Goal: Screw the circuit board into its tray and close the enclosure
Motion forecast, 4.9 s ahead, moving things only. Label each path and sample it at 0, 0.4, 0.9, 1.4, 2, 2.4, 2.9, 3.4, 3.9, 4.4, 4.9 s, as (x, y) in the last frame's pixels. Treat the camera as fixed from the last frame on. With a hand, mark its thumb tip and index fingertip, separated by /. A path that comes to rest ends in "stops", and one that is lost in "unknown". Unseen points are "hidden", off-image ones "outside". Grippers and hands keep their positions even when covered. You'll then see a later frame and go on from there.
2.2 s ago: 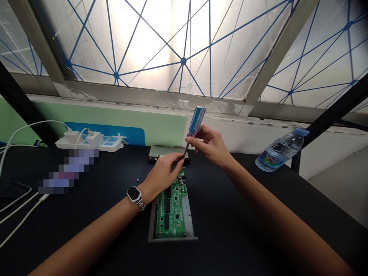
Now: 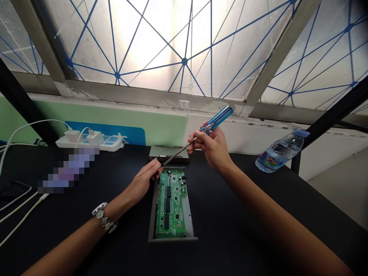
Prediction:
blue-handled screwdriver: (202, 132) (204, 131) (204, 132) (203, 133) (199, 125) (195, 124) (183, 136) stops
metal tray with green circuit board: (172, 204) (172, 204) (172, 204) (172, 204) (172, 204) (173, 203) (191, 207) stops
left hand: (160, 163)/(158, 174) (162, 162)/(160, 172) (166, 169)/(164, 170) (165, 172)/(166, 171) (166, 175)/(168, 164) (169, 184)/(164, 168) (183, 191)/(172, 171) (183, 190)/(172, 172) (177, 166)/(176, 161) (181, 163)/(176, 163) (177, 162)/(181, 162)
right hand: (194, 131)/(204, 128) (195, 129)/(205, 127) (196, 129)/(206, 127) (194, 131)/(204, 127) (184, 134)/(183, 140) (183, 136)/(185, 143) (172, 149)/(177, 155) (172, 149)/(177, 156) (169, 152)/(181, 157) (169, 150)/(180, 157) (176, 149)/(170, 145)

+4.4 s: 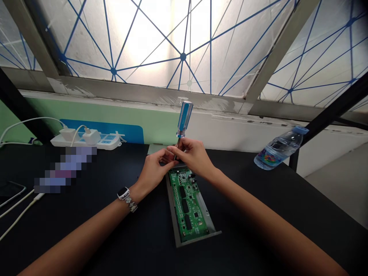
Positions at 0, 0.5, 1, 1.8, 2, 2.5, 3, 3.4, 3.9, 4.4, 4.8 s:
left hand: (180, 160)/(175, 161) (176, 160)/(180, 160) (181, 160)/(173, 158) (178, 161)/(183, 161) (178, 161)/(183, 160) (180, 159)/(173, 162) (176, 159)/(181, 160) (182, 162)/(177, 160) (180, 161)/(181, 160) stops
right hand: (168, 147)/(179, 155) (174, 147)/(169, 142) (171, 147)/(178, 149) (175, 148)/(170, 144) (175, 147)/(171, 147) (171, 145)/(181, 150) (175, 145)/(172, 143) (171, 148)/(174, 149) (173, 146)/(174, 148) (177, 140)/(174, 132) (178, 139)/(180, 137)

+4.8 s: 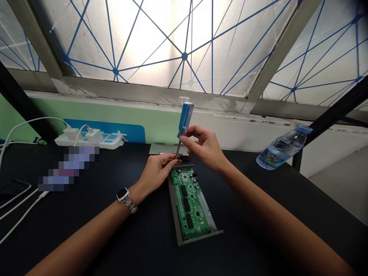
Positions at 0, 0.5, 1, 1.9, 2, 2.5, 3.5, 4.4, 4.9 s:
blue-handled screwdriver: (182, 133) (181, 129) (183, 131) (216, 111) (221, 145) (222, 183) (212, 169) stops
metal tray with green circuit board: (191, 205) (191, 205) (190, 205) (185, 201) (179, 201) (174, 197) (166, 190) (171, 179) (170, 189)
gray metal enclosure cover: (166, 150) (166, 150) (166, 150) (166, 150) (166, 150) (166, 150) (175, 139) (194, 173) (188, 179)
left hand: (180, 160)/(183, 159) (175, 182)/(174, 157) (172, 182)/(173, 161) (169, 179)/(172, 161) (165, 178)/(169, 161) (165, 180)/(150, 186) (158, 173)/(148, 180) (165, 163)/(163, 155) (171, 167)/(169, 159)
right hand: (179, 138)/(182, 137) (178, 139)/(183, 138) (176, 138)/(182, 137) (205, 123)/(214, 127) (213, 138)/(222, 142) (211, 176)/(218, 177) (185, 149)/(187, 145) (203, 164)/(191, 166) (199, 168)/(192, 176)

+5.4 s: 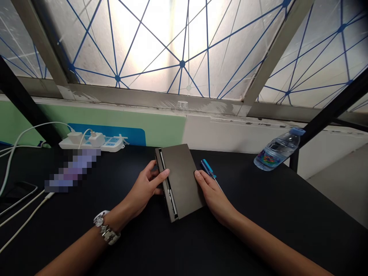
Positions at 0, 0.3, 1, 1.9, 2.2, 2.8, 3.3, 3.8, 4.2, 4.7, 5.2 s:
blue-handled screwdriver: (209, 171) (209, 171) (209, 171) (209, 171) (209, 171) (209, 171) (209, 171) (209, 171) (209, 171) (216, 184) (214, 179)
metal tray with green circuit board: (167, 189) (166, 190) (162, 180) (176, 179) (176, 181) (176, 197) (175, 195) (170, 184) stops
gray metal enclosure cover: (183, 180) (181, 182) (179, 172) (148, 179) hidden hidden hidden hidden hidden hidden hidden
left hand: (170, 168)/(168, 159) (172, 170)/(168, 160) (159, 157)/(163, 152) (171, 186)/(175, 172) (162, 201)/(152, 138) (167, 221)/(180, 169) (164, 219)/(171, 174) (142, 168)/(142, 166) (140, 177)/(142, 175) (142, 167)/(142, 168) (164, 178)/(167, 181)
right hand: (197, 170)/(188, 177) (194, 172)/(191, 181) (191, 191)/(187, 164) (193, 214)/(190, 163) (196, 216)/(198, 157) (194, 223)/(184, 175) (188, 222)/(181, 175) (186, 207)/(180, 172) (184, 205)/(182, 169) (211, 182)/(223, 187) (208, 175)/(214, 181)

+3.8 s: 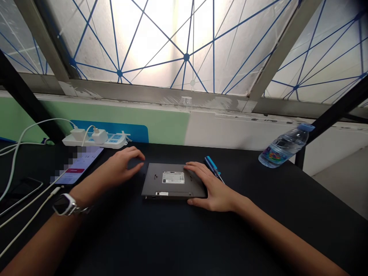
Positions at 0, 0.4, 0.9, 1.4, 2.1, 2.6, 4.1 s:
blue-handled screwdriver: (215, 170) (215, 170) (222, 181) (220, 175) (214, 165) (226, 164) (223, 124)
metal tray with green circuit board: (174, 181) (172, 178) (172, 178) (175, 179) (164, 165) stops
left hand: (145, 164)/(145, 163) (144, 174)/(145, 172) (145, 163)/(145, 165) (168, 175)/(170, 178) (174, 166)/(172, 169) (168, 163)/(171, 166) (181, 176)/(182, 178)
right hand: (190, 204)/(184, 169) (188, 202)/(185, 165) (215, 179)/(227, 184) (212, 172)/(219, 177) (211, 163)/(213, 170) (218, 163)/(215, 165) (207, 132)/(203, 145)

